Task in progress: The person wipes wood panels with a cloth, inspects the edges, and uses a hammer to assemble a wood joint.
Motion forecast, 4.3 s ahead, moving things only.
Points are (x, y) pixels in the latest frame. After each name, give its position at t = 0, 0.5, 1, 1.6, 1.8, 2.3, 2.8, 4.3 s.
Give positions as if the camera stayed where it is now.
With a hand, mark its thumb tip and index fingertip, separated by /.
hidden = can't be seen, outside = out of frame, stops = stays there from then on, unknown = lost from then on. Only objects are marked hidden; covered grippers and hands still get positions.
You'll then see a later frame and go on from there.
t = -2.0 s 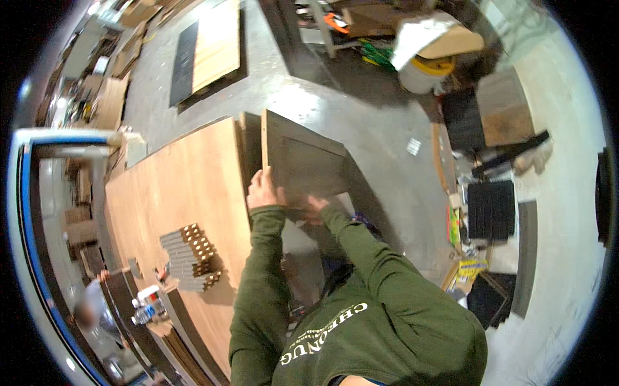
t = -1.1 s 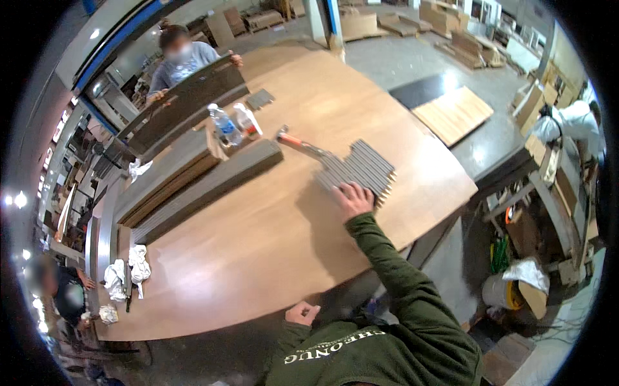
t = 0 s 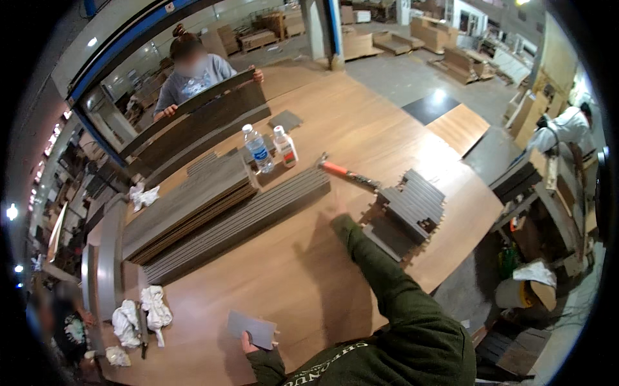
short grey rail with dowels: (251, 329) (251, 286) (304, 250) (313, 262) (314, 258) (342, 267) (469, 234) (399, 242)
long narrow grey wood stile: (242, 232) (244, 262) (245, 285) (251, 284) (249, 286) (249, 293) (279, 298) (252, 311)
black-handled claw hammer: (143, 333) (143, 333) (143, 333) (143, 333) (143, 333) (143, 333) (143, 333) (136, 350)
left hand: (246, 333)/(258, 322) (258, 296)/(257, 285) (309, 264)/(304, 251) (313, 269)/(310, 258) (318, 269)/(313, 254) (303, 292)/(296, 270) (334, 289)/(330, 286) (143, 352)/(148, 349)
right hand: (318, 210)/(335, 187) (320, 240)/(321, 230) (338, 273)/(337, 265) (333, 274)/(336, 266) (337, 277)/(339, 266) (326, 279)/(352, 243) (459, 233)/(489, 231) (386, 250)/(413, 230)

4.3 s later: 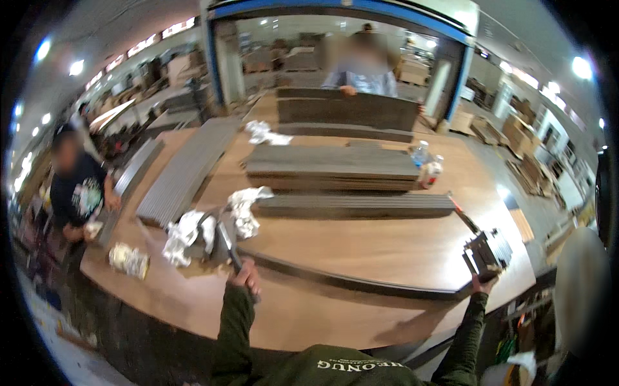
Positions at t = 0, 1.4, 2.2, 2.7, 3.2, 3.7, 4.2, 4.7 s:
short grey rail with dowels: (484, 273) (459, 273) (466, 255) (488, 252) (490, 275) (491, 285) (488, 276) (494, 265)
long narrow grey wood stile: (353, 284) (432, 285) (417, 277) (381, 265) (362, 280) (367, 292) (386, 288) (405, 276)
black-handled claw hammer: (235, 259) (474, 260) (350, 273) (225, 298) (224, 282) stops
long flat grey wood panel: (331, 159) (331, 159) (331, 159) (331, 159) (331, 159) (331, 159) (341, 170) (412, 218)
left hand: (245, 266)/(252, 266) (470, 267)/(459, 266) (355, 280)/(348, 289) (229, 291)/(219, 285) (273, 244)/(269, 227) (267, 213)/(262, 206) (320, 187)/(320, 171) (340, 198)/(353, 189)
right hand: (475, 275)/(494, 269) (451, 272)/(473, 266) (459, 263)/(474, 252) (475, 251)/(494, 243) (502, 275)/(496, 268) (479, 283)/(495, 279) (481, 273)/(489, 269) (483, 264)/(512, 256)

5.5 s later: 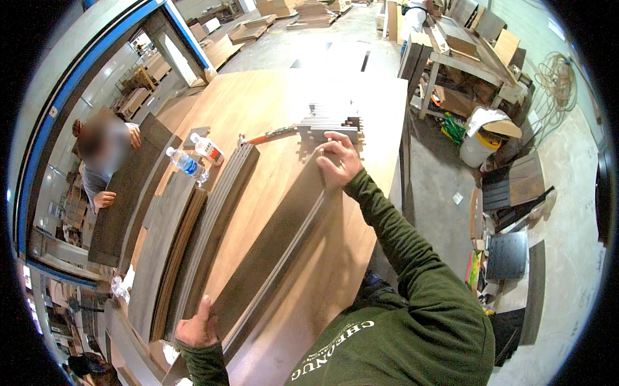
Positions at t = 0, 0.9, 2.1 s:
short grey rail with dowels: (331, 160) (335, 150) (315, 212)
long narrow grey wood stile: (282, 268) (280, 279) (260, 310)
long flat grey wood panel: (268, 243) (273, 259) (251, 286)
left hand: (210, 319)/(205, 300) (229, 309)/(223, 293) (224, 368)/(204, 379)
right hand: (319, 164)/(322, 150) (324, 154)/(326, 146) (261, 286)/(249, 259)

